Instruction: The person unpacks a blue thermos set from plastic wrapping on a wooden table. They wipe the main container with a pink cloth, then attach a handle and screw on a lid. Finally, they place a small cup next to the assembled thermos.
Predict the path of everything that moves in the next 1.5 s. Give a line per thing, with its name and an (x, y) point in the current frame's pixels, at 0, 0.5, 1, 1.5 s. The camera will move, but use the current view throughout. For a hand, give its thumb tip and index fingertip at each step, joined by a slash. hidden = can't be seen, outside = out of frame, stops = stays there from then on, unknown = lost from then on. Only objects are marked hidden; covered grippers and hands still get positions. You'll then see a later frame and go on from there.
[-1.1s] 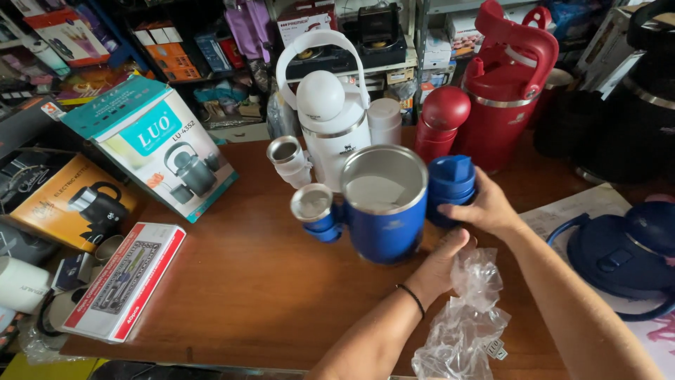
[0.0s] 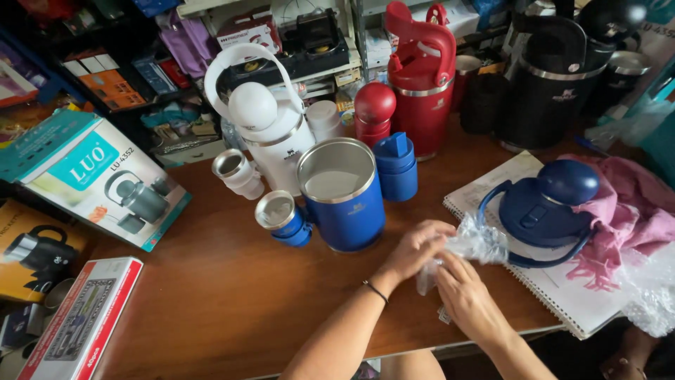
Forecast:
clear plastic wrapping bag: (467, 248) (448, 247) (357, 153) hidden
left hand: (443, 237)/(456, 236) (448, 251)/(439, 240) (357, 169)/(355, 162) (361, 177)/(360, 176)
right hand: (437, 278)/(436, 283) (437, 271)/(460, 240) (451, 264)/(461, 238) (454, 272)/(463, 248)

